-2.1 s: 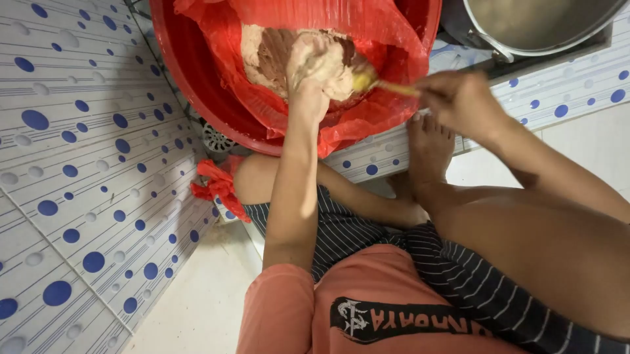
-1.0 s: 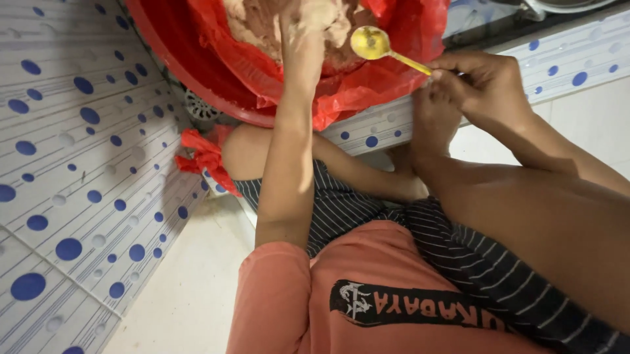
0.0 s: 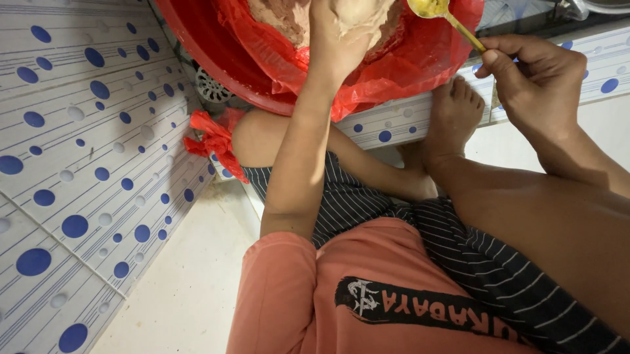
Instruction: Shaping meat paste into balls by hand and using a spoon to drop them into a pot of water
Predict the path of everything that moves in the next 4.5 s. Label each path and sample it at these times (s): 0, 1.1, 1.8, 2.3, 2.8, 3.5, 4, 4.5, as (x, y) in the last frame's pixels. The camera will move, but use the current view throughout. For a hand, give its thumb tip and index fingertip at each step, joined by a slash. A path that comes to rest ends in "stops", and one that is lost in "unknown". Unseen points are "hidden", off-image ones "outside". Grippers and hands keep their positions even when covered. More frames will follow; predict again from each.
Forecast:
gold spoon: (454, 22) (420, 18) (444, 32) (459, 41) (474, 132) outside outside outside
meat paste ball: (355, 9) (375, 8) hidden hidden hidden hidden hidden hidden
left hand: (388, 11)/(370, 2) (399, 15)/(396, 4) (362, 9)/(366, 3) (432, 19)/(409, 11) (332, 11)/outside (328, 27)/(341, 57) (309, 11)/outside (347, 21)/outside
right hand: (485, 49)/(482, 45) (460, 44)/(450, 34) (455, 84)/(455, 77) (515, 60)/(506, 49) (523, 143)/(510, 135) outside outside outside

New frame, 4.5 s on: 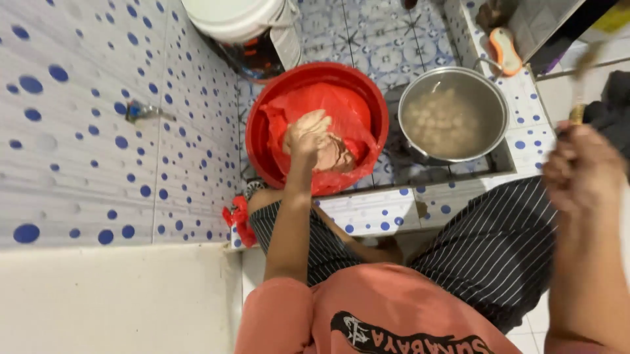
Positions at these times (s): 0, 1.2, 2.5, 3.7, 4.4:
gold spoon: (579, 88) (352, 121) (439, 142) (340, 165) (329, 160)
left hand: (321, 129)/(316, 121) (339, 142)/(337, 141) (341, 154)/(336, 153) (326, 146)/(322, 145) (307, 132)/(324, 135)
right hand: (571, 138)/(566, 133) (367, 134)/(365, 132) (451, 153)/(449, 150) (349, 178)/(346, 173) (352, 171)/(348, 171)

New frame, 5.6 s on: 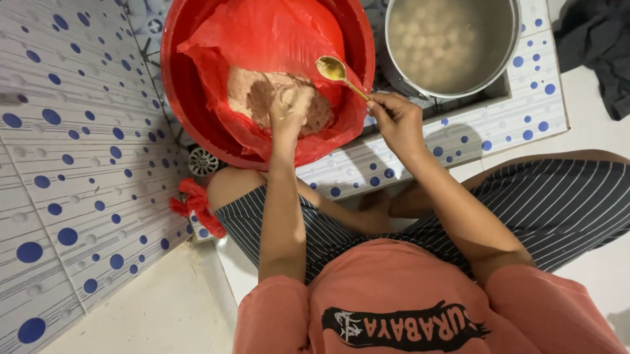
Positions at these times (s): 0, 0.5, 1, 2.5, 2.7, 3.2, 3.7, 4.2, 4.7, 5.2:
gold spoon: (348, 84) (347, 86) (346, 85) (325, 117) (371, 81) (427, 77) (415, 45) (397, 38) (386, 45) (348, 102)
meat paste ball: (288, 96) (294, 103) (293, 103) (307, 108) (355, 69) hidden hidden hidden hidden hidden
left hand: (314, 99)/(299, 93) (318, 99)/(306, 102) (316, 104)/(308, 94) (314, 112)/(309, 106) (309, 102)/(300, 101) (288, 105)/(279, 97) (270, 107)/(268, 99) (279, 103)/(284, 89) (293, 123)/(287, 107) (253, 102)/(265, 94)
right hand: (367, 103)/(364, 97) (370, 105)/(365, 99) (368, 105)/(364, 99) (355, 129)/(347, 125) (398, 102)/(392, 96) (443, 86)/(440, 80) (434, 64)/(427, 62) (415, 58)/(409, 56) (410, 66)/(407, 61) (373, 116)/(368, 110)

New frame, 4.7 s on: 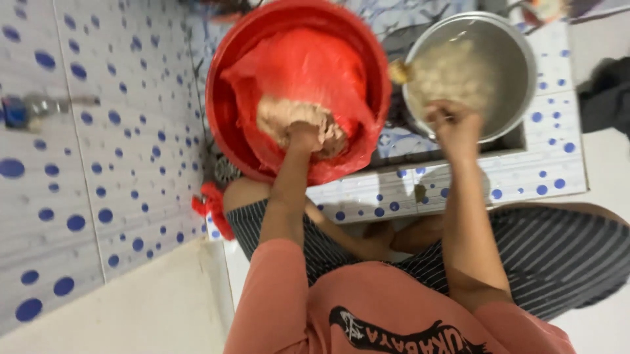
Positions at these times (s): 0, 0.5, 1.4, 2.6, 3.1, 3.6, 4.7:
gold spoon: (411, 88) (366, 134) (409, 175) (387, 149) (387, 146) (367, 122) (399, 121)
meat paste ball: hidden hidden hidden (310, 117) (312, 118) hidden (384, 107)
left hand: (320, 145)/(317, 129) (286, 123)/(298, 116) (285, 110)/(308, 122) (324, 120)/(316, 112) (329, 122)/(318, 111) (335, 116)/(327, 105) (331, 132)/(324, 122)
right hand: (432, 108)/(429, 104) (387, 149)/(384, 143) (431, 199)/(428, 190) (401, 167)/(401, 160) (401, 165)/(400, 159) (387, 144)/(384, 136) (420, 138)/(415, 134)

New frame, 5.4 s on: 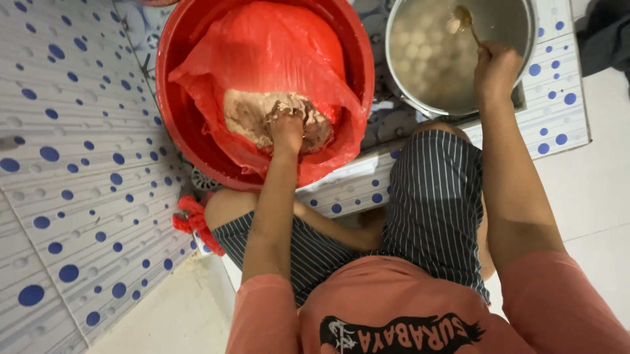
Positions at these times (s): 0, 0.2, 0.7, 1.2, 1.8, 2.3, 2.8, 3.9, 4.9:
gold spoon: (472, 31) (486, 27) (465, 63) (438, 105) (427, 104) (426, 104) (428, 107) (420, 102) (292, 114)
meat paste ball: hidden hidden hidden hidden (268, 113) (281, 115) hidden (280, 108) (284, 104)
left hand: (292, 125)/(297, 120) (293, 114)/(293, 103) (295, 136)/(291, 129) (250, 101)/(259, 101) (285, 114)/(263, 106) (298, 123)/(292, 103) (291, 113)/(294, 108) (304, 109)/(296, 105) (305, 105)/(299, 106)
right hand: (484, 52)/(478, 51) (493, 50)/(488, 41) (475, 87)/(474, 85) (446, 133)/(446, 126) (438, 133)/(437, 127) (435, 131)/(434, 125) (436, 132)/(435, 127) (431, 129)/(430, 122) (321, 131)/(313, 121)

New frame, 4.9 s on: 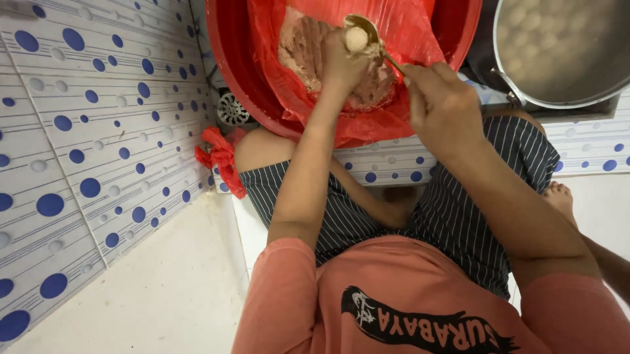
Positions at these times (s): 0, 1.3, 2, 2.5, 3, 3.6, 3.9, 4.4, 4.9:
gold spoon: (382, 51) (560, 44) (518, 68) (522, 64) (522, 62) (522, 62) (519, 57) (444, 54) (398, 49)
meat paste ball: hidden hidden hidden hidden (341, 50) (344, 57) (346, 56) (349, 54) (355, 57)
left hand: (379, 46)/(373, 46) (355, 86)/(353, 79) (343, 42)/(336, 40) (347, 40)/(348, 40) (361, 51)/(357, 39) (372, 61)/(357, 47) (373, 52)/(364, 57) (377, 62)/(366, 57) (384, 64)/(371, 57)
right hand: (411, 81)/(405, 66) (555, 75)/(555, 68) (516, 102)/(517, 95) (519, 99)/(519, 92) (521, 97)/(521, 91) (520, 97)/(520, 91) (518, 94)/(520, 85) (462, 91)/(460, 78) (430, 87)/(426, 72)

